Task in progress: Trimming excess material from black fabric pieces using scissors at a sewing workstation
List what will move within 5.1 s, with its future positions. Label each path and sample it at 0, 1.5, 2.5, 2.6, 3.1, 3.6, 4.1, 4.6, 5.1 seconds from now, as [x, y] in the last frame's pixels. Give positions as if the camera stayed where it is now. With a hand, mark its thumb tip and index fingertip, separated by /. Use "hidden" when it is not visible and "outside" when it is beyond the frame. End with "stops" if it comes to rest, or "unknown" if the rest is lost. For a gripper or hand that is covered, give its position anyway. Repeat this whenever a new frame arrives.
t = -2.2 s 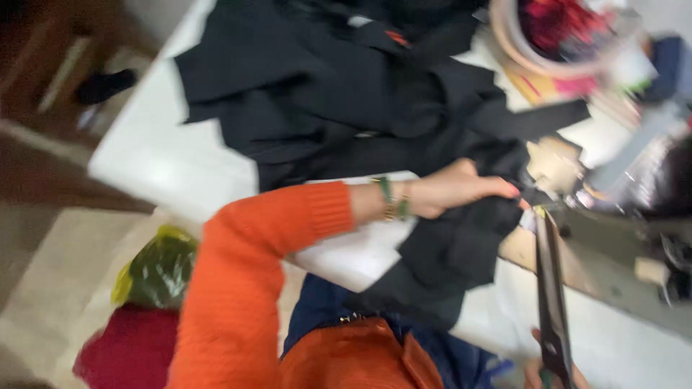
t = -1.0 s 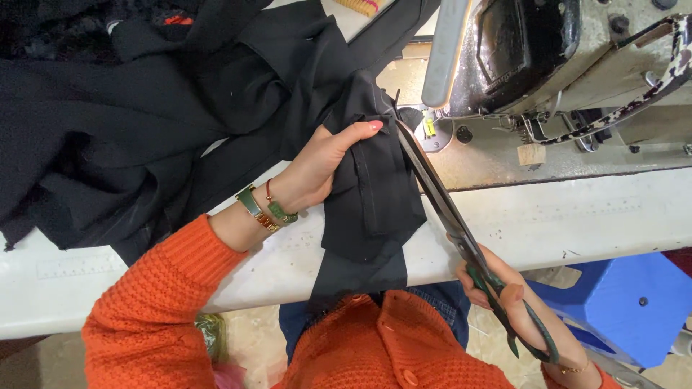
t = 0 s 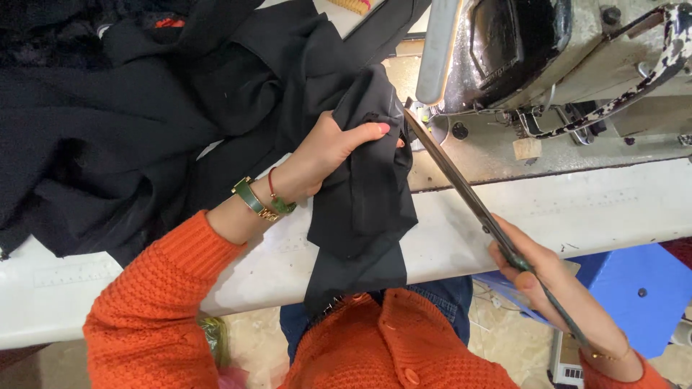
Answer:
left hand: [388, 127]/[395, 135] [387, 118]/[388, 122] [382, 120]/[386, 124] [384, 119]/[384, 128] [389, 122]/[391, 125] [386, 125]/[387, 128] [395, 116]/[396, 117] [393, 119]/[389, 121] [390, 122]/[386, 113]
right hand: [524, 271]/[486, 216] [531, 266]/[493, 222] [528, 270]/[490, 222] [536, 275]/[489, 225] [528, 277]/[478, 222] [500, 287]/[482, 216] [471, 286]/[484, 210] [526, 260]/[467, 219] [537, 267]/[469, 219]

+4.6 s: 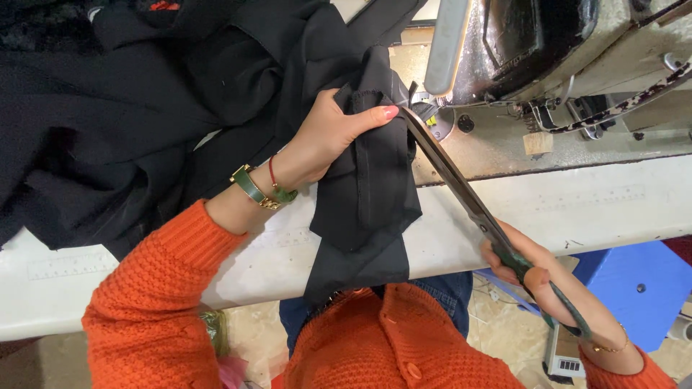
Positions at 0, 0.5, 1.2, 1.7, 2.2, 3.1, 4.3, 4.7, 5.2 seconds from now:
large green-handled tailor's scissors: [488, 224] [489, 225] [479, 222] [485, 231] [485, 233] [488, 232] [486, 241] stops
left hand: [395, 110]/[391, 111] [393, 113]/[388, 103] [392, 107]/[350, 63] [399, 107]/[387, 99] [400, 112]/[390, 115] [403, 114]/[406, 99] [403, 128]/[409, 111] stops
right hand: [530, 256]/[469, 213] [542, 264]/[471, 214] [543, 255]/[457, 222] [542, 257]/[456, 230] [547, 261]/[456, 227] [541, 267]/[468, 250] [534, 285]/[463, 248] [538, 283]/[469, 258] [532, 283]/[469, 259]

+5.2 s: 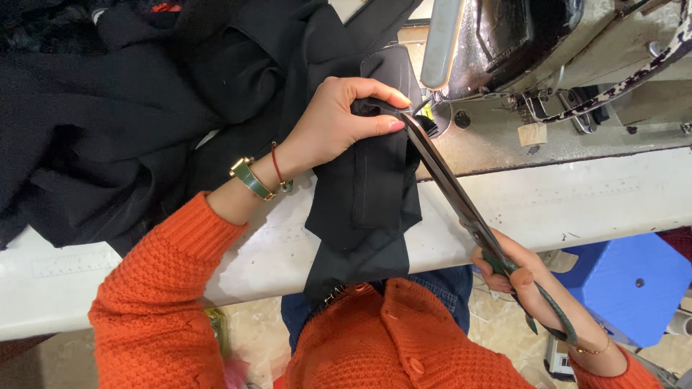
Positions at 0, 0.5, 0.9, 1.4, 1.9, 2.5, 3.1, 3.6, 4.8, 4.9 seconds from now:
large green-handled tailor's scissors: [481, 233] [478, 234] [478, 234] [483, 234] [482, 234] [482, 234] [482, 234] [482, 235] [506, 266] [506, 260]
black fabric garment piece: [364, 171] [365, 172] [365, 172] [364, 174] [364, 174] [364, 174] [363, 174] [364, 174] [315, 219] [205, 250]
left hand: [401, 125]/[406, 108] [404, 125]/[406, 107] [402, 126]/[405, 108] [402, 130]/[409, 113] [402, 131]/[409, 113] [402, 132]/[409, 115] [402, 131]/[409, 116] [403, 131]/[409, 115] [286, 276]/[298, 263] [108, 250]/[91, 231]
right hand: [529, 272]/[468, 253] [519, 269]/[471, 262] [521, 272]/[460, 247] [532, 274]/[464, 244] [529, 271]/[460, 244] [526, 269]/[461, 229] [505, 269]/[468, 243] [529, 274]/[461, 231] [566, 303]/[505, 301] [569, 302]/[483, 254]

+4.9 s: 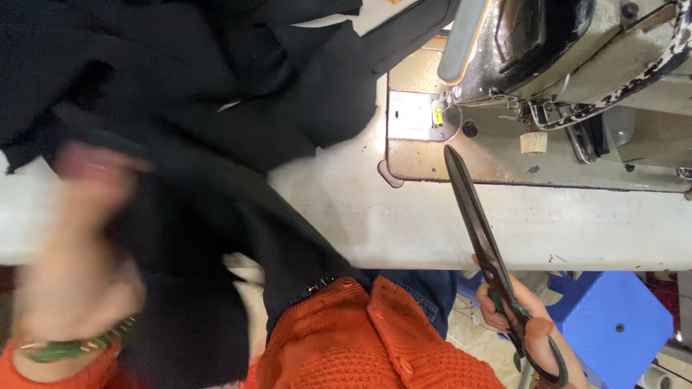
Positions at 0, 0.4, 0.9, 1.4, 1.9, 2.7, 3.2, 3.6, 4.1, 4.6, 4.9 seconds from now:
large green-handled tailor's scissors: [492, 270] [481, 272] [460, 249] [466, 238] [468, 242] [478, 226] [476, 238] [477, 236] [473, 228] stops
black fabric garment piece: [205, 205] [321, 190] [349, 169] [367, 166] [366, 168] [371, 168] [372, 166] stops
left hand: [115, 185]/[102, 164] [362, 118]/[361, 104] [378, 123]/[381, 117] [399, 117]/[396, 105] [400, 106]/[399, 104] [405, 109]/[405, 104] [403, 106]/[403, 101] [404, 109]/[405, 105] [405, 107]/[402, 107] [405, 107]/[404, 101] [407, 105]/[408, 102]
right hand: [546, 314]/[471, 263] [527, 317]/[455, 263] [488, 281]/[440, 229] [492, 284]/[453, 220] [493, 294]/[463, 226] [509, 261]/[456, 232] [514, 282]/[476, 230] [512, 283]/[475, 226] [527, 267]/[454, 253] [528, 259]/[447, 227] [522, 258]/[443, 241]

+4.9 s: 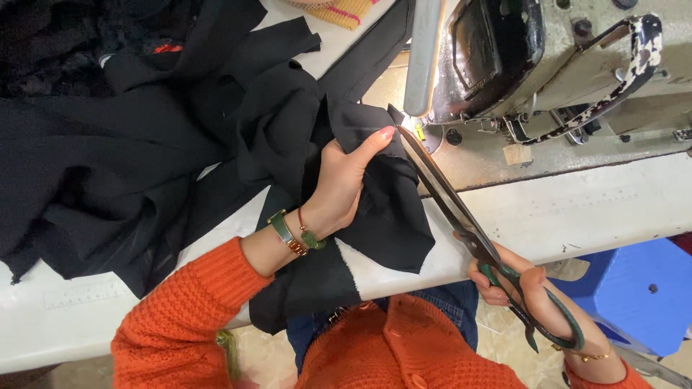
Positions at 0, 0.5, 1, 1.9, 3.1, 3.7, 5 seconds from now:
right hand: [536, 265]/[453, 252] [533, 263]/[451, 246] [522, 267]/[475, 278] [517, 278]/[473, 226] [557, 266]/[455, 241] [534, 274]/[464, 264] [539, 263]/[449, 238]

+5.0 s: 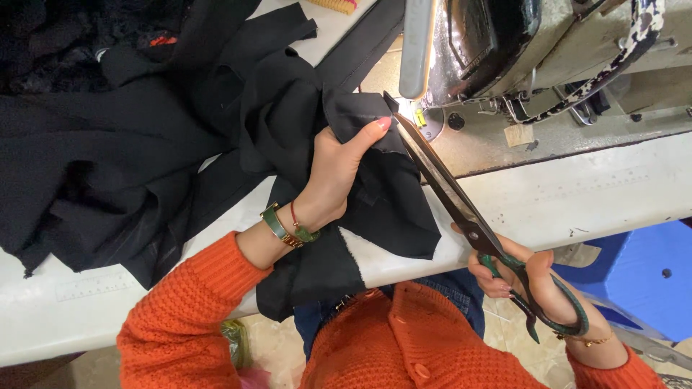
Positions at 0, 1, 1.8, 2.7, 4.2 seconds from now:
large green-handled tailor's scissors: [478, 233] [478, 233] [482, 229] [480, 229] [505, 234]
right hand: [539, 248]/[450, 225] [535, 252]/[451, 226] [538, 257]/[455, 235] [534, 254]/[450, 240] [517, 275]/[500, 225]

